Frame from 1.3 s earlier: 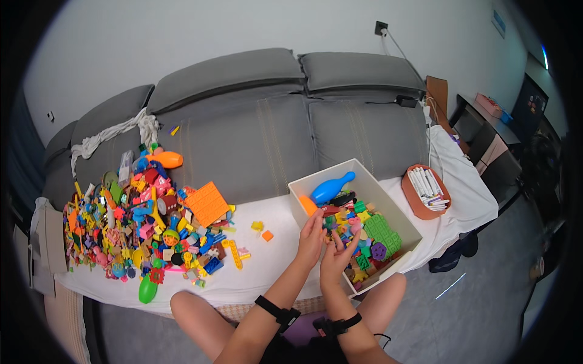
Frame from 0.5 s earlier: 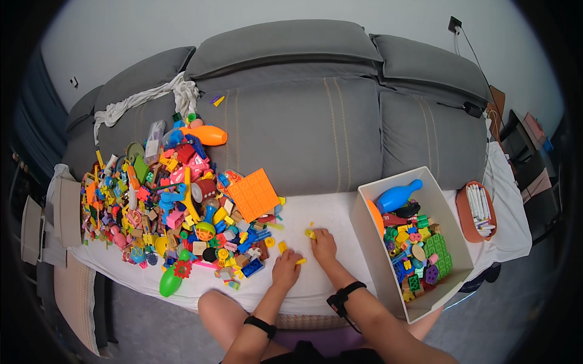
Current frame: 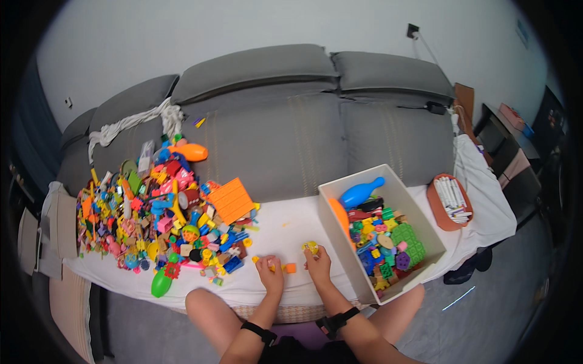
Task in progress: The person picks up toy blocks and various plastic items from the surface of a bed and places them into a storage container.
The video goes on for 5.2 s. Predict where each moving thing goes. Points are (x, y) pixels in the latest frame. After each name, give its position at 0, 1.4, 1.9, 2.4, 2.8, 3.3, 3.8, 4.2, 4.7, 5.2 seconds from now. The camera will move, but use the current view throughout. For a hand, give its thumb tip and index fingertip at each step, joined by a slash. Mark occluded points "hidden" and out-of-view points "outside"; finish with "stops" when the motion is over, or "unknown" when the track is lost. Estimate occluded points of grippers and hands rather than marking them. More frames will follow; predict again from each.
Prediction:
small orange block: (291, 268) (298, 257) (301, 257) (306, 264) (368, 249) (371, 252) (371, 252) (371, 252) hidden hidden
dark blue wedge block: (232, 265) (232, 265) (232, 265) (232, 265) (232, 265) (232, 265) (257, 271) (284, 273) (347, 213) (384, 197)
yellow spiky star: hidden hidden hidden hidden hidden (223, 260) (236, 268) (263, 262) (271, 272) (271, 272)
left hand: (277, 260)/(273, 259) (279, 238)/(281, 236) (256, 248)/(255, 244) (270, 260)/(267, 255) (344, 219)/(342, 214) (277, 266)/(276, 257) (256, 279)/(250, 267) (283, 280)/(278, 271) (339, 227)/(335, 221) (257, 253)/(254, 246)
right hand: (305, 250)/(309, 249) (292, 259)/(299, 247) (295, 260)/(301, 247) (296, 265)/(305, 253) (357, 248)/(384, 235) (321, 266)/(330, 251) (297, 270)/(298, 265) (324, 262)/(328, 256) (359, 240)/(376, 227) (274, 249)/(275, 235)

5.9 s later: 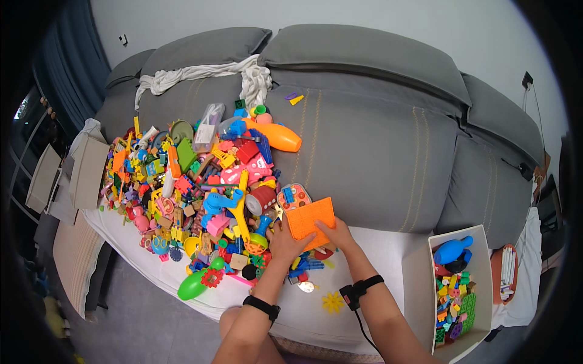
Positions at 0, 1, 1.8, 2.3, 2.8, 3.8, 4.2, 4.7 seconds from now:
orange square baseplate: (312, 223) (364, 284) (472, 303) stops
green and yellow ball rattle: (257, 244) hidden (462, 271) (474, 256) stops
long wooden plank: hidden hidden (369, 309) (353, 286) (392, 292) (457, 328) stops
long yellow brick: hidden (316, 290) (316, 290) (326, 285) (337, 278) (474, 272) stops
left hand: (312, 237)/(283, 216) (294, 267)/(296, 250) (440, 290)/(442, 268) (316, 294)/(323, 282) (333, 275)/(326, 273) (347, 289)/(350, 280) (343, 286)/(337, 277) (435, 299)/(430, 278)
right hand: (318, 222)/(322, 217) (378, 284)/(373, 291) (446, 316)/(447, 307) (348, 298)/(356, 292) (380, 302)/(375, 300) (360, 284)/(363, 273) (368, 297)/(370, 289) (449, 318)/(464, 305)

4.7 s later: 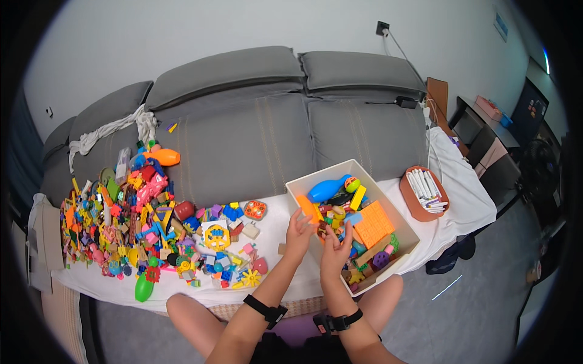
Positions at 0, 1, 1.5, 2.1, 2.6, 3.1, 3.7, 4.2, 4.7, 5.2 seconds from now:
yellow spiky star: (251, 278) (251, 278) (251, 278) (251, 272) (270, 250) (296, 240) (328, 227) stops
left hand: (311, 225)/(299, 209) (250, 254)/(243, 244) (309, 234)/(305, 222) (234, 261)/(236, 249) (237, 240)/(233, 242) (278, 236)/(277, 231) (234, 277)/(230, 265) (242, 254)/(237, 254) (308, 225)/(303, 212) (227, 278)/(220, 266)
right hand: (329, 235)/(346, 222) (280, 253)/(282, 246) (318, 242)/(331, 226) (251, 279)/(257, 266) (273, 250)/(273, 251) (294, 245)/(295, 237) (246, 279)/(247, 265) (268, 271)/(278, 269) (313, 243)/(322, 235) (240, 286)/(239, 266)

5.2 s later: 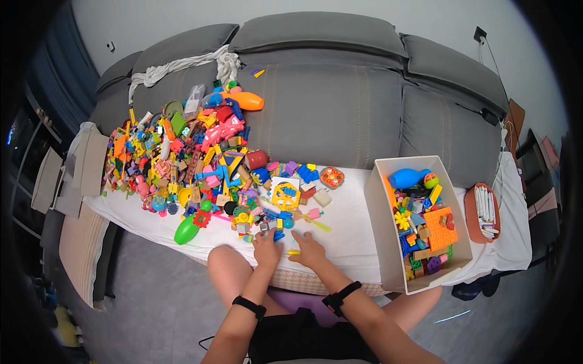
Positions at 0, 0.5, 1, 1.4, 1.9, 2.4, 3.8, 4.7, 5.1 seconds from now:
thin yellow-green stick: (316, 223) (316, 223) (316, 223) (316, 223) (299, 215) (375, 191) hidden hidden hidden
small teal ball: (288, 222) (288, 222) (288, 222) (288, 222) (288, 222) (288, 222) (349, 230) (412, 226) (412, 226)
left hand: (280, 244)/(277, 230) (303, 241)/(297, 234) (391, 206)/(391, 193) (303, 225)/(302, 214) (286, 233)/(291, 221) (321, 209)/(320, 205) (320, 209)/(315, 204) (287, 226)/(289, 218) (288, 223)/(289, 211)
right hand: (292, 256)/(296, 235) (319, 244)/(325, 239) (401, 221)/(418, 220) (322, 228)/(323, 215) (315, 226)/(315, 220) (355, 220)/(350, 217) (353, 221)/(350, 220) (310, 237)/(314, 219) (314, 225)/(313, 219)

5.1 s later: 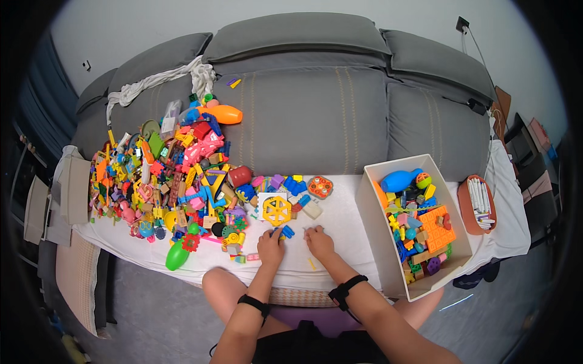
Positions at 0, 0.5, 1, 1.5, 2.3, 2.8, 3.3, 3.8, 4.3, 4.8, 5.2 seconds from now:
round orange button toy: (320, 187) (320, 187) (320, 187) (320, 187) (320, 187) (320, 187) (320, 187) (320, 187) (320, 187) (320, 187) (303, 204)
large blue brick: (295, 186) (295, 186) (295, 186) (295, 186) (295, 186) (295, 186) (295, 186) (295, 186) (295, 186) (289, 197) (284, 205)
small pink figurine: (306, 234) (350, 229) hidden hidden hidden hidden hidden hidden hidden hidden hidden
left hand: (281, 243)/(280, 231) (313, 227)/(307, 219) (317, 247)/(315, 238) (293, 265)/(291, 252) (384, 226)/(384, 214) (281, 262)/(278, 253) (290, 268)/(290, 261) (373, 216)/(371, 206) (287, 196)/(283, 188) (289, 185)/(279, 175) (287, 193)/(282, 185)
right hand: (308, 241)/(307, 235) (352, 236)/(351, 237) (348, 245)/(351, 231) (297, 249)/(293, 243) (394, 234)/(404, 226) (326, 242)/(327, 229) (304, 267)/(306, 262) (392, 225)/(398, 217) (316, 196)/(320, 185) (294, 182)/(297, 172) (290, 195)/(286, 184)

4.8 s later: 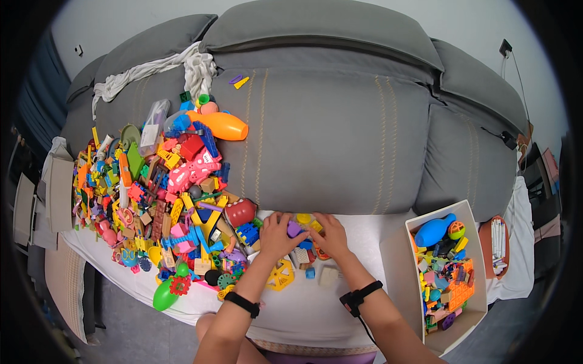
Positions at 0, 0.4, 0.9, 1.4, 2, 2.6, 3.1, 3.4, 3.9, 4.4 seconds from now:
round orange button toy: (322, 250) (321, 256) (339, 301) (346, 303) (355, 307) (341, 306) (438, 313) (428, 345) stops
large blue brick: (305, 251) (298, 254) (316, 302) (327, 318) (327, 318) (316, 302) (410, 287) (449, 282) stops
small yellow ball: (315, 226) (309, 235) (330, 272) (393, 296) (466, 321) hidden hidden hidden hidden hidden
left hand: (308, 233)/(294, 217) (302, 239)/(296, 227) (321, 282)/(318, 270) (367, 279)/(359, 273) (351, 310)/(351, 300) (315, 298)/(309, 285) (399, 301)/(401, 290) (362, 310)/(364, 302) (314, 316)/(320, 303) (311, 295)/(310, 288)
right hand: (313, 228)/(318, 215) (306, 241)/(302, 225) (329, 279)/(327, 267) (404, 304)/(393, 301) (369, 313)/(371, 302) (342, 312)/(357, 304) (429, 325)/(418, 319) (388, 319)/(386, 311) (326, 308)/(327, 297) (368, 317)/(377, 305)

